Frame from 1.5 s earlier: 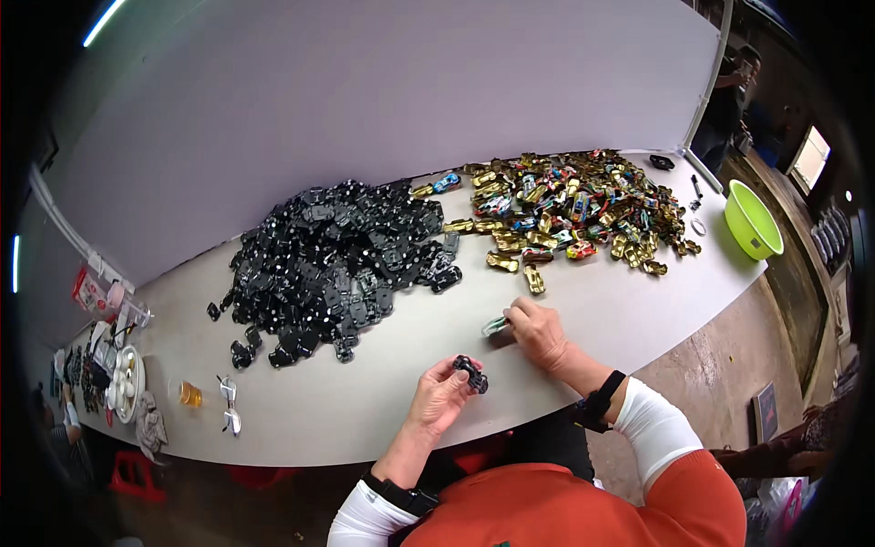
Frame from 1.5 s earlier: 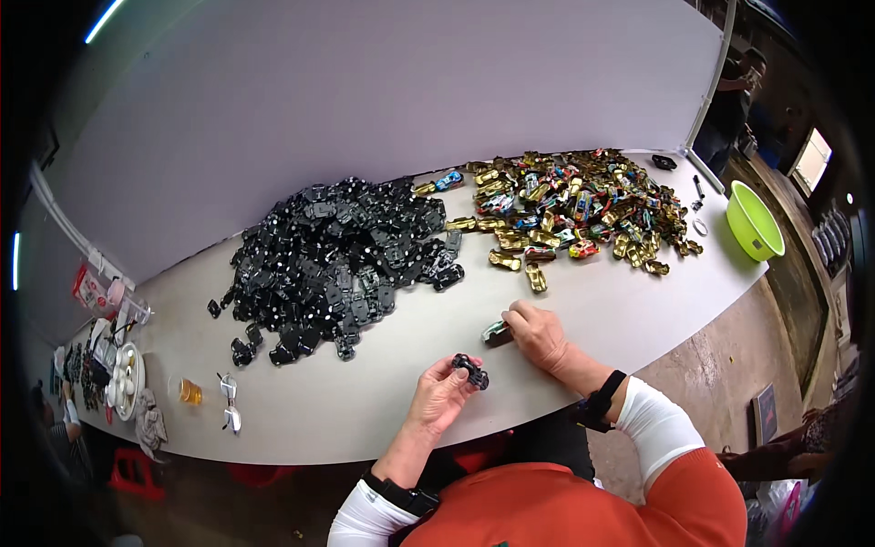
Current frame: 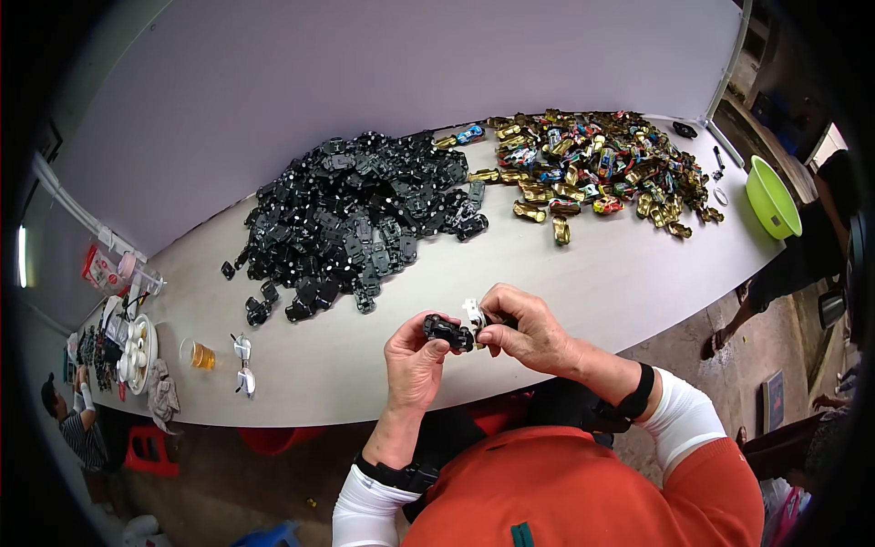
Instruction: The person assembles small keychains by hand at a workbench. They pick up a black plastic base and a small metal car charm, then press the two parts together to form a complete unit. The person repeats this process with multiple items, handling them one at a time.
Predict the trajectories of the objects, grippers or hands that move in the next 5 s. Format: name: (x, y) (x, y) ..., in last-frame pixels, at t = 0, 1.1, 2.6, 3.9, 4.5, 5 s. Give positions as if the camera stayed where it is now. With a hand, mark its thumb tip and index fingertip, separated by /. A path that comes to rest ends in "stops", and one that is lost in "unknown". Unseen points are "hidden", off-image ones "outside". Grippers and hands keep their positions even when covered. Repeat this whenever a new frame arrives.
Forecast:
black plastic car base: (447, 332) (462, 353) (461, 346) (443, 333) (469, 363) (466, 357)
white and green metal car shell: (473, 317) (461, 350) (469, 337) hidden hidden hidden
left hand: (446, 343)/(440, 314) (472, 369)/(462, 338) (450, 332)/(452, 332) (445, 330)/(444, 321) (479, 370)/(482, 359) (475, 363)/(478, 359)
right hand: (479, 334)/(485, 324) (482, 373)/(465, 356) (495, 353)/(485, 348) (500, 339)/(500, 342) (497, 359)/(490, 355) (484, 357)/(485, 353)

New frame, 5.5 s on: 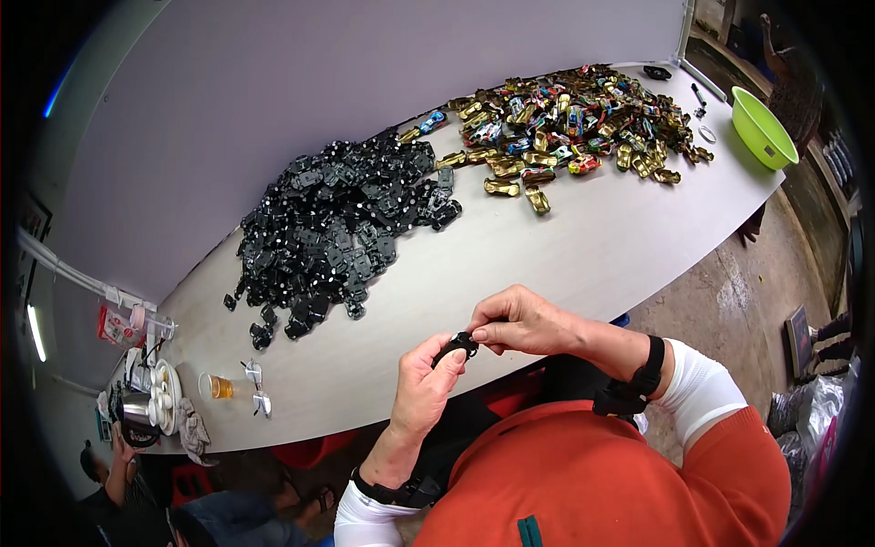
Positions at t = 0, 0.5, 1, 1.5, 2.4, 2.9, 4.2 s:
black plastic car base: (354, 308) (354, 308) (354, 308) (343, 329) (460, 320) (457, 315) (455, 322)
green metal car shell with gold inside: (537, 200) (537, 200) (529, 207) (526, 249) (516, 242) (524, 257) (517, 263)
left hand: (463, 352)/(468, 343) (497, 384)/(501, 388) (404, 351)/(398, 344) (350, 339)/(340, 329) (453, 329)/(439, 312) (459, 332)/(439, 305) (446, 325)/(454, 301)
right hand: (474, 337)/(472, 342) (554, 234)/(554, 235) (543, 213)/(547, 203) (534, 254)/(535, 223) (520, 259)/(523, 238) (528, 247)/(531, 246) (533, 265)/(520, 258)

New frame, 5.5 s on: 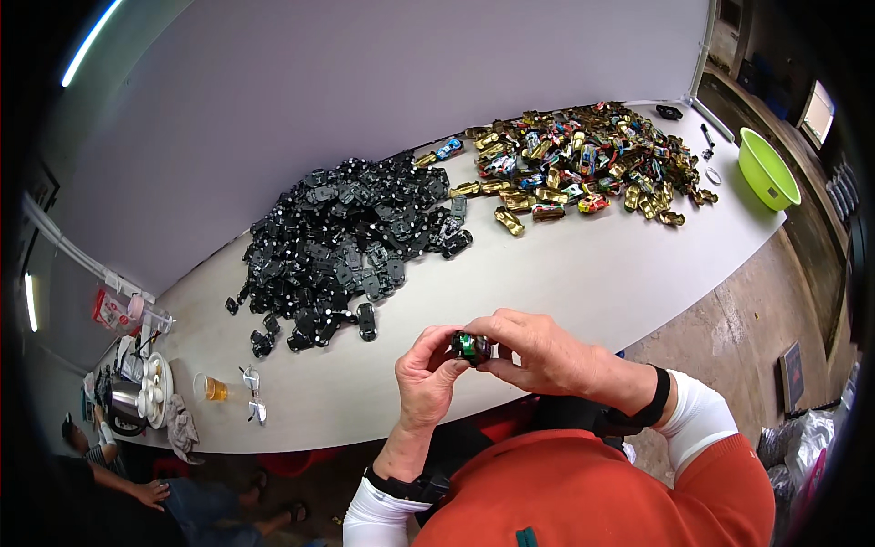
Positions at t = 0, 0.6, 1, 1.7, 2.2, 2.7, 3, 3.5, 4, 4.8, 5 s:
black plastic car base: (466, 349) (474, 365) (452, 359) (454, 333) (460, 346) (453, 343) (453, 339) (443, 345) (465, 370) stops
green metal car shell with gold inside: (472, 346) (468, 358) (450, 352) (463, 326) (471, 342) (456, 338) (448, 336) (434, 331) (472, 361) hidden hidden
left hand: (470, 363)/(461, 330) (478, 371)/(468, 332) (446, 338)/(443, 327) (448, 331)/(446, 318) (454, 340)/(457, 334) (456, 338)/(449, 334) (455, 333)/(447, 332) (449, 337)/(453, 329) (475, 372)/(480, 365) (478, 368)/(483, 365) (484, 379)/(490, 379)
right hand: (485, 365)/(470, 335) (490, 375)/(480, 352) (460, 361)/(465, 348) (511, 331)/(491, 328) (493, 351)/(482, 349) (484, 340)/(483, 344) (491, 344)/(488, 346) (492, 353)/(488, 357) (490, 364)/(487, 363) (488, 355)/(483, 360) (495, 356)/(491, 364)

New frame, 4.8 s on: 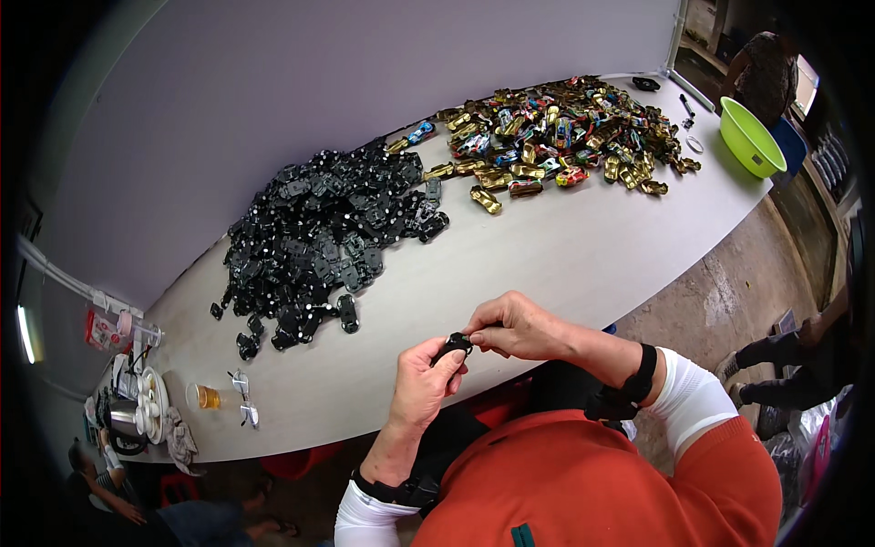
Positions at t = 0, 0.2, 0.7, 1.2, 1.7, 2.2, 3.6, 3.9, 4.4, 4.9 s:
black plastic car base: (349, 313) (349, 313) (349, 313) (350, 306) (401, 330) (392, 345) (423, 346) (429, 357) (444, 378) (412, 339)
yellow metal car shell with gold inside: (485, 200) (485, 200) (485, 200) (485, 228) (503, 253) (488, 253) (428, 338) (422, 353) (435, 370) (432, 336)
left hand: (463, 351)/(468, 349) (471, 362)/(476, 362) (497, 402)/(491, 388) (370, 318)/(350, 314) (404, 332)/(402, 309) (393, 356)/(398, 319) (440, 362)/(431, 333) (446, 368)/(438, 335) (462, 380)/(450, 336) (409, 331)/(408, 325)
right hand: (472, 338)/(468, 344) (479, 338)/(476, 347) (517, 229)/(518, 218) (494, 233)/(500, 232) (509, 242)/(515, 237) (496, 261)/(498, 249) (449, 353)/(426, 323) (455, 367)/(429, 348) (464, 391)/(452, 353) (476, 325)/(462, 324)

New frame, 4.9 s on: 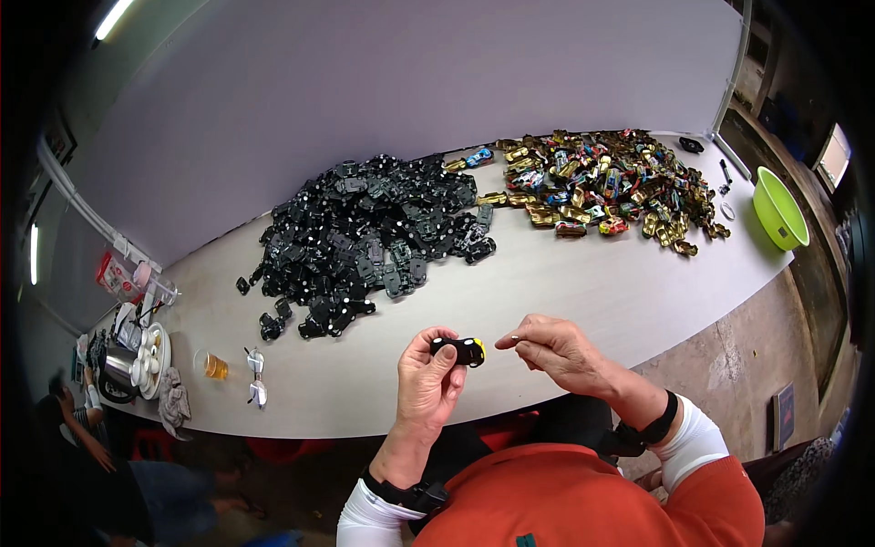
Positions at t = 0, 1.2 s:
left hand: (451, 344)/(449, 338) (472, 342)/(458, 343)

